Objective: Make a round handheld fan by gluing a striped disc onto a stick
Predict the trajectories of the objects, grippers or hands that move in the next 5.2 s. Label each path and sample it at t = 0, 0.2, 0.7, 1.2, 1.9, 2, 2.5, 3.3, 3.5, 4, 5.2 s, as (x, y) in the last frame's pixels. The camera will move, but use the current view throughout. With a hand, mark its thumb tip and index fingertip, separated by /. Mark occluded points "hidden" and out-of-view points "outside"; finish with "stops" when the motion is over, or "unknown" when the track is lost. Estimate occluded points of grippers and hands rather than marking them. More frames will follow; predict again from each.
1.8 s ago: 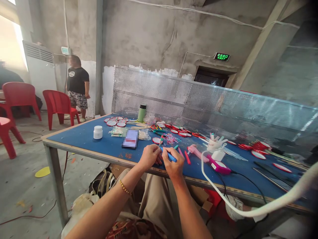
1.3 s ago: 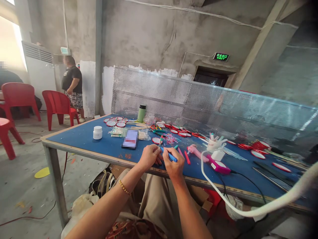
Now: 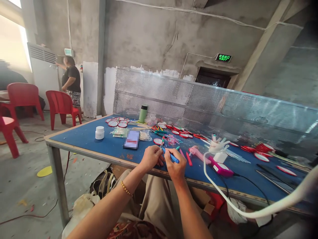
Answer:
blue marker pen: (171, 155) (171, 156) (173, 156) (177, 153) (174, 154) stops
right hand: (168, 151)/(165, 154) (168, 151)/(165, 154) (169, 150)/(167, 153) (171, 147)/(168, 148) (169, 149)/(166, 151) stops

